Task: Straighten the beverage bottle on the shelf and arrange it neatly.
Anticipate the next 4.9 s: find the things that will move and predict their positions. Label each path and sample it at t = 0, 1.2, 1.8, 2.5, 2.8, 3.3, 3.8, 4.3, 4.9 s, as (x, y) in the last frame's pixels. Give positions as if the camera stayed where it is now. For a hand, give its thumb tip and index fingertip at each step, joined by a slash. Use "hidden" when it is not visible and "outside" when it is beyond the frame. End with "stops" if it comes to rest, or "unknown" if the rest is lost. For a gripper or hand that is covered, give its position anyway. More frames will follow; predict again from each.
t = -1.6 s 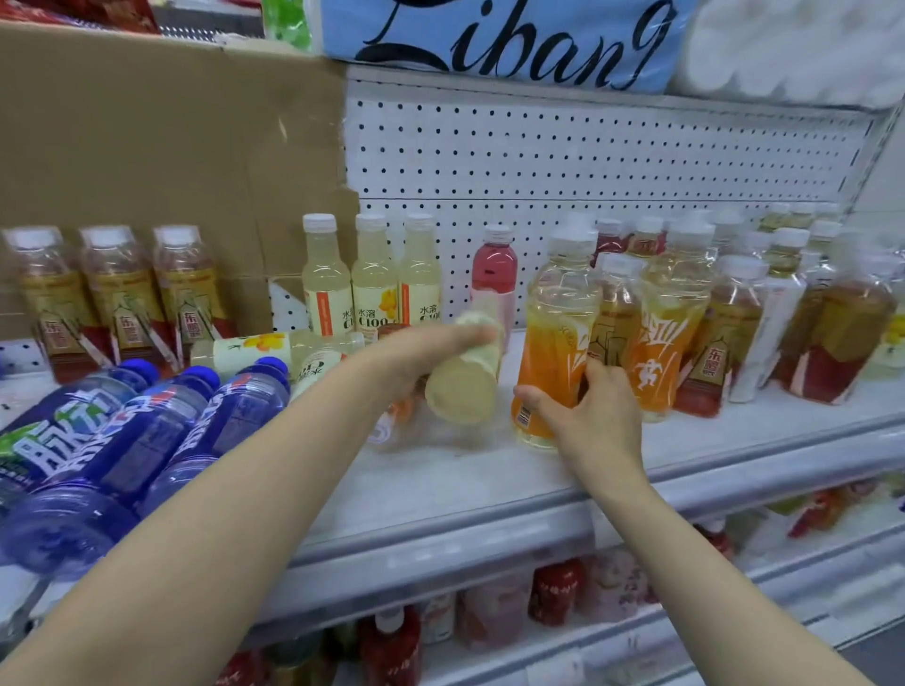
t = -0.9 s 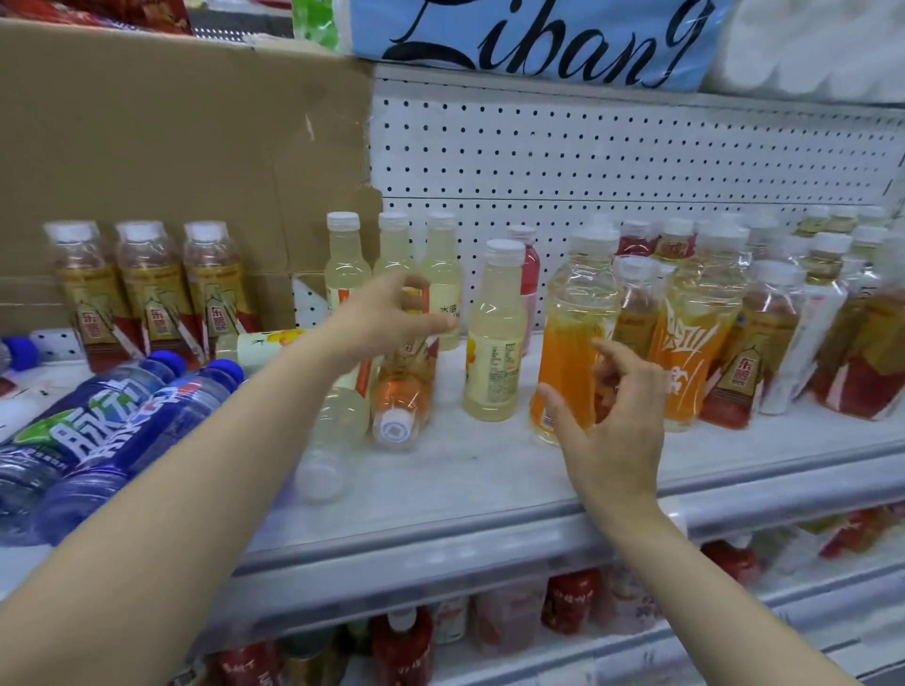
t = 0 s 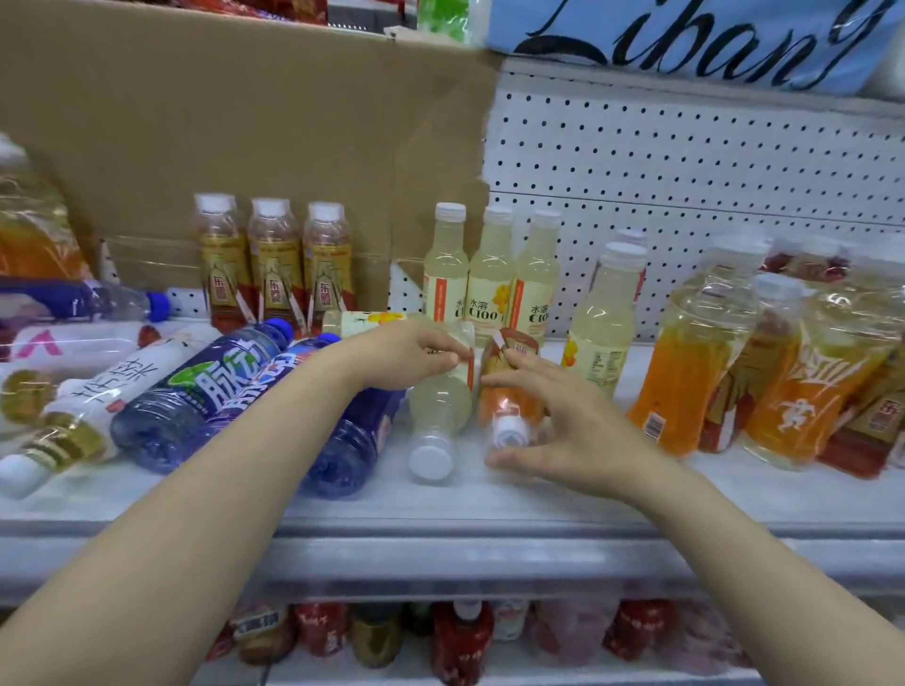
amber tea bottle with gold and red label: (509, 393) (565, 376) (580, 352) stops
pale yellow C100 bottle: (441, 396) (471, 337) (511, 325) (511, 325) (511, 325) (511, 325) (511, 325) (511, 325) hidden
blue Mizone bottle with peach label: (356, 431) (356, 431) (356, 431) (427, 431) (448, 393) (498, 371) (588, 359) stops
blue Mizone bottle with peach label: (269, 382) (269, 382) (269, 382) (269, 382) (269, 382) (297, 435) (461, 347) (510, 354) (510, 354)
pale yellow C100 bottle: (371, 324) (371, 324) (371, 324) (371, 324) (371, 324) (371, 324) (371, 324) (371, 324) (384, 339)
left hand: (458, 356)/(476, 352) (480, 366)/(489, 307) (487, 309)/(444, 292) (469, 361)/(419, 366) (471, 341)/(473, 307) (367, 382)/(306, 350) (484, 359)/(459, 268) (433, 278)/(415, 257) (384, 331)/(373, 325)
right hand: (482, 457)/(477, 372) (535, 392)/(562, 329) (543, 359)/(611, 327) (454, 398)/(449, 412) (427, 419)/(434, 383) (475, 420)/(514, 365) (557, 405)/(598, 382) (564, 405)/(596, 370) (564, 401)/(595, 369)

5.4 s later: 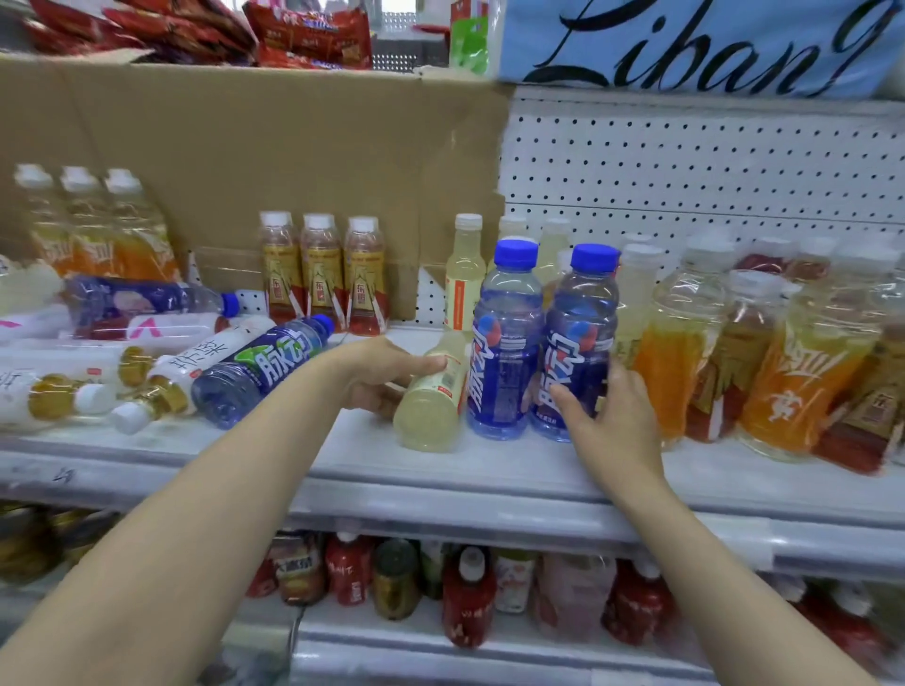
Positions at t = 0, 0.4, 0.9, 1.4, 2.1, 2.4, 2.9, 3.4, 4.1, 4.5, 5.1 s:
pale yellow C100 bottle: (438, 389) (423, 401) (437, 340) (428, 341) stops
blue Mizone bottle with lime label: (263, 368) (263, 368) (263, 368) (234, 371) (303, 315) (299, 312) (305, 310) (321, 303) (221, 242) stops
white-label tea bottle: (195, 368) (195, 368) (195, 368) (195, 368) (169, 366) (181, 372) (195, 284) (214, 289) (30, 232) stops
white-label tea bottle: (71, 364) (71, 364) (71, 364) (71, 364) (71, 364) (71, 364) (71, 364) (71, 364) (151, 364) (194, 307) (244, 317)
white-label tea bottle: (28, 397) (28, 397) (28, 397) (28, 397) (28, 397) (28, 397) (28, 397) (28, 397) (28, 397) (82, 411) (177, 310)
left hand: (448, 364)/(422, 373) (447, 380)/(405, 381) (456, 388)/(432, 322) (198, 323)/(193, 311) (175, 383)/(222, 360) (196, 407)/(261, 373) (250, 256)/(263, 252) (300, 273)/(310, 255) outside/(16, 339) outside/(51, 396) (186, 306)/(207, 285)
right hand: (555, 384)/(584, 358) (556, 383)/(586, 356) (568, 363)/(638, 321) (208, 334)/(285, 353) (301, 352)/(350, 301) (301, 351)/(353, 300) (318, 353)/(353, 316) (330, 329)/(385, 304) (94, 377)/(133, 356) (98, 230)/(136, 212) (222, 243)/(252, 255)

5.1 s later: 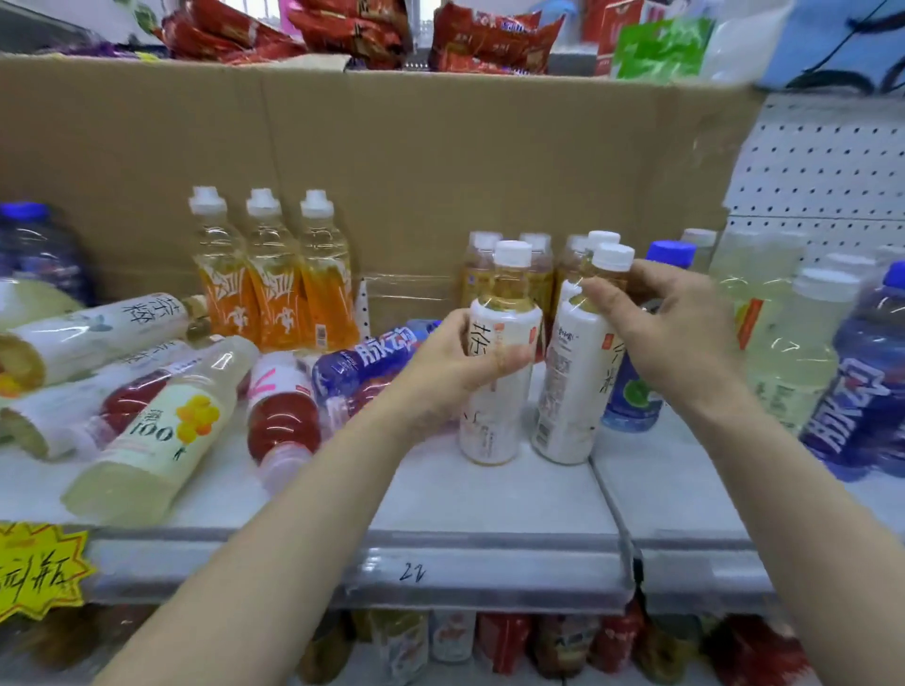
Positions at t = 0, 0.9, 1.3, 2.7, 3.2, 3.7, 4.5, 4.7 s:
white-label tea bottle: (581, 361) (636, 355) stops
white-label tea bottle: (498, 356) (583, 322) stops
pink drink bottle: (361, 403) (419, 402) (412, 397) (526, 389) (533, 386) stops
blue Mizone bottle with peach label: (375, 356) (375, 356) (375, 356) (435, 353) (434, 343) stops
pink drink bottle: (283, 413) (283, 413) (283, 413) (283, 413) (357, 399) (298, 428) (389, 386) (397, 379)
pale yellow C100 bottle: (167, 431) (167, 431) (167, 431) (167, 431) (167, 431) (167, 431) (292, 377) (318, 371)
left hand: (530, 352)/(504, 323) (406, 432)/(389, 373) (388, 429)/(384, 373) (463, 398)/(456, 340) (383, 441)/(345, 371) (361, 408)/(350, 341) (317, 395)/(314, 388) (352, 422)/(333, 365)
right hand: (589, 277)/(593, 288) (509, 317)/(509, 293) (489, 369)/(487, 329) (495, 410)/(532, 353) (508, 389)/(572, 310) (322, 494)/(356, 384) (363, 437)/(429, 428) (370, 431)/(438, 408)

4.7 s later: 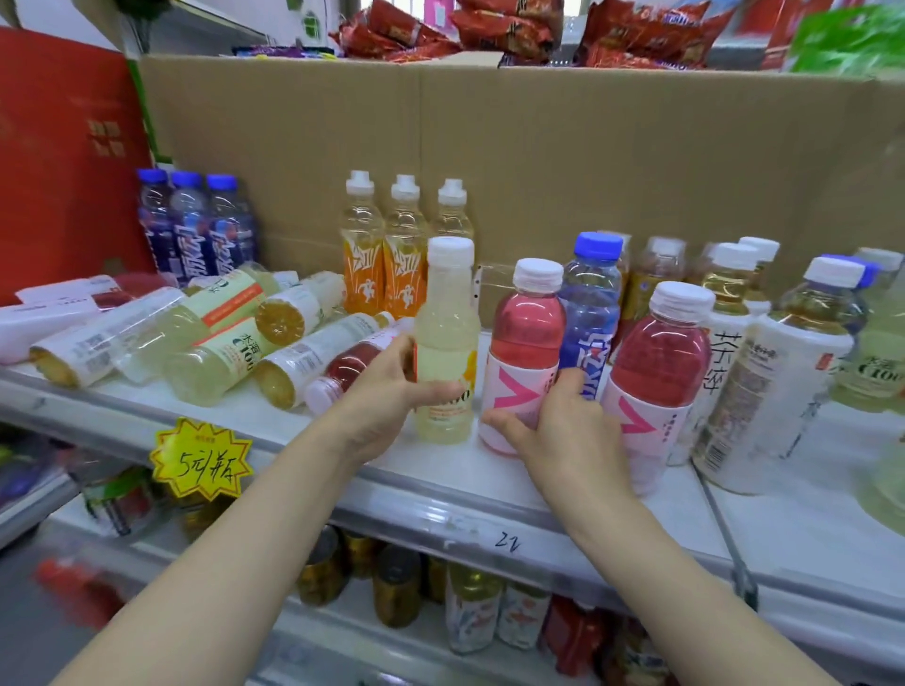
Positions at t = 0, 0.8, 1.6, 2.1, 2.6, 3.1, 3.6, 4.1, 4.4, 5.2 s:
pale yellow C100 bottle: (445, 342) (512, 243) stops
pink drink bottle: (356, 365) (389, 378) (338, 335) (359, 361) (462, 340) (470, 337) stops
white-label tea bottle: (314, 358) (314, 358) (314, 358) (304, 363) (321, 329) (344, 306) (306, 224) stops
white-label tea bottle: (301, 307) (301, 307) (301, 307) (301, 307) (301, 307) (301, 307) (237, 310) (275, 343) (284, 314) (405, 315)
pale yellow C100 bottle: (226, 356) (226, 356) (226, 356) (226, 356) (226, 356) (226, 356) (223, 351) (180, 346) (186, 348) (265, 290)
left hand: (466, 395)/(452, 341) (384, 406)/(366, 347) (356, 232)/(378, 243) (381, 375)/(371, 344) (375, 330)/(384, 331) (396, 379)/(417, 323) (262, 341)/(284, 328) (250, 344)/(259, 328) (259, 343)/(273, 319) (326, 353)/(337, 317)
right hand: (482, 405)/(548, 396) (522, 422)/(561, 346) (341, 351)/(402, 306) (362, 373)/(433, 315) (454, 349)/(517, 299) (447, 317)/(514, 272) (293, 318)/(319, 320) (302, 324)/(340, 356) (260, 366)/(321, 346) (369, 371)/(419, 343)

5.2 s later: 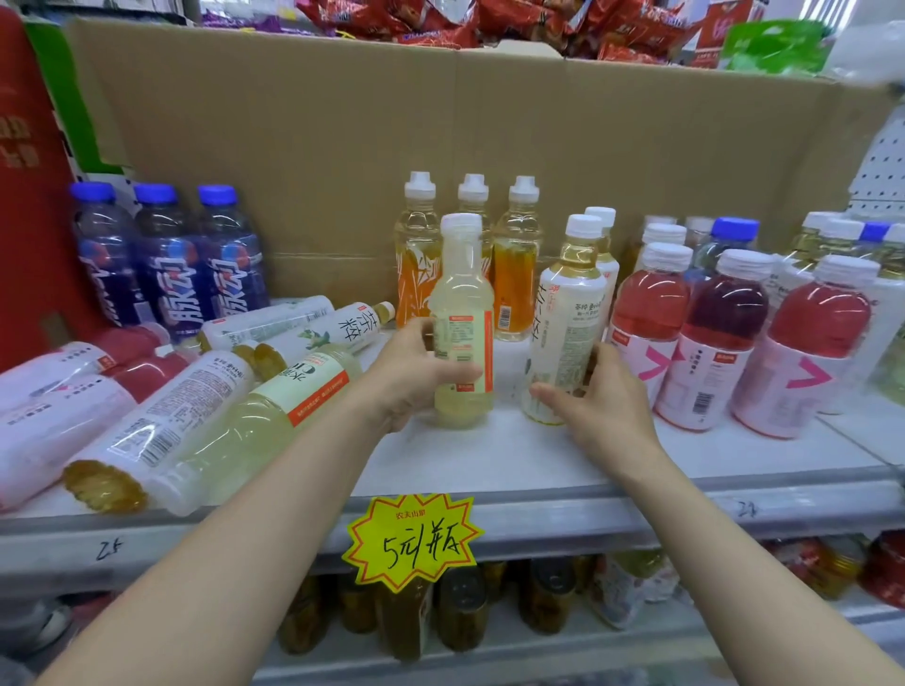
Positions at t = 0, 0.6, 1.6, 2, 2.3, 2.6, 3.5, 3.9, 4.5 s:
white-label tea bottle: (566, 322) (544, 313) stops
pale yellow C100 bottle: (461, 322) (478, 275) stops
pale yellow C100 bottle: (269, 417) (269, 417) (378, 360) (448, 352) (469, 338) (473, 325) (456, 305) stops
white-label tea bottle: (167, 424) (167, 424) (188, 421) (282, 312) (386, 322) (395, 312) (386, 305) stops
white-label tea bottle: (322, 337) (322, 337) (322, 337) (322, 337) (322, 337) (322, 337) (246, 338) (404, 355) (425, 342)
white-label tea bottle: (266, 322) (266, 322) (266, 322) (266, 322) (266, 322) (266, 322) (266, 322) (266, 322) (282, 341)
left hand: (480, 379)/(453, 338) (401, 331)/(350, 279) (237, 398)/(174, 368) (327, 390)/(316, 332) (411, 385)/(398, 324) (404, 342)/(367, 290) (307, 371)/(296, 348) (398, 410)/(381, 341) (284, 323)/(261, 318)
right hand: (533, 387)/(568, 348) (506, 337)/(543, 283) (388, 396)/(408, 347) (439, 400)/(470, 359) (447, 380)/(498, 340) (456, 361)/(498, 330) (456, 358)/(493, 307) (394, 382)/(426, 340) (416, 365)/(453, 329)

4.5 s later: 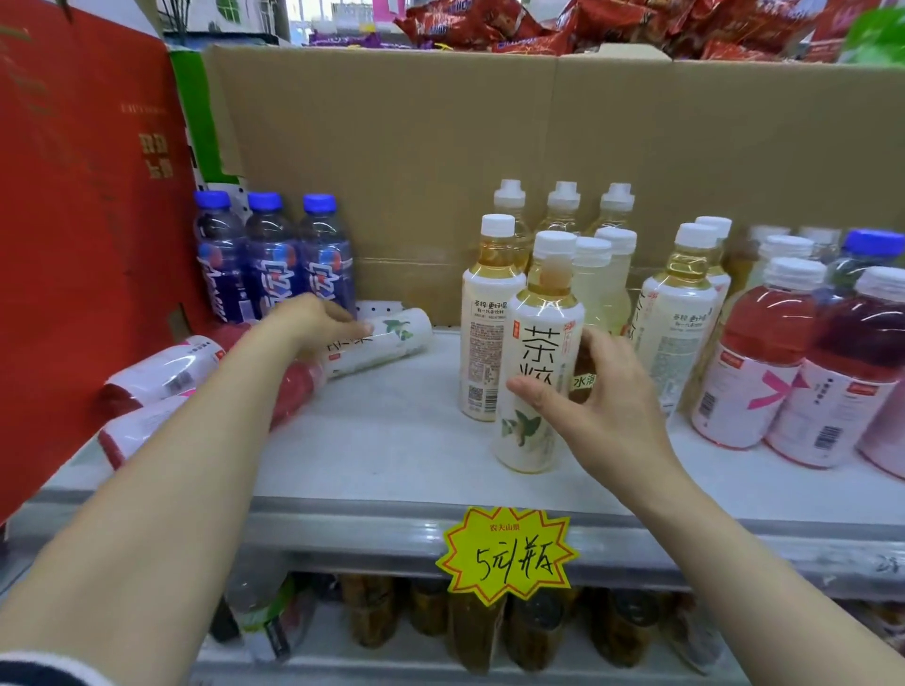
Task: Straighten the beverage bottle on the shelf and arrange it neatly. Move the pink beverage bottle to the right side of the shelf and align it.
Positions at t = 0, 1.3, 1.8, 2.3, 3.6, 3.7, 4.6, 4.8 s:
white-label tea bottle: (537, 356) (519, 346) (510, 344) (510, 344) (510, 344) (510, 344) hidden hidden
white-label tea bottle: (371, 344) (427, 328) (421, 318) (421, 318) (421, 318) (421, 318) hidden hidden
pink drink bottle: (163, 421) (163, 421) (192, 413) (251, 393) (289, 385) (312, 382) hidden hidden
pink drink bottle: (170, 371) (170, 371) (170, 371) (170, 371) (210, 361) (205, 342) outside outside
left hand: (374, 326)/(349, 320) (434, 255)/(442, 265) (294, 422)/(267, 386) (318, 364)/(318, 320) (193, 332)/(226, 351) (180, 324)/(226, 336) outside outside
right hand: (516, 377)/(550, 342) (494, 365)/(537, 330) (438, 383)/(479, 313) (289, 446)/(329, 382) (308, 446)/(326, 397) (341, 437)/(342, 392) outside outside

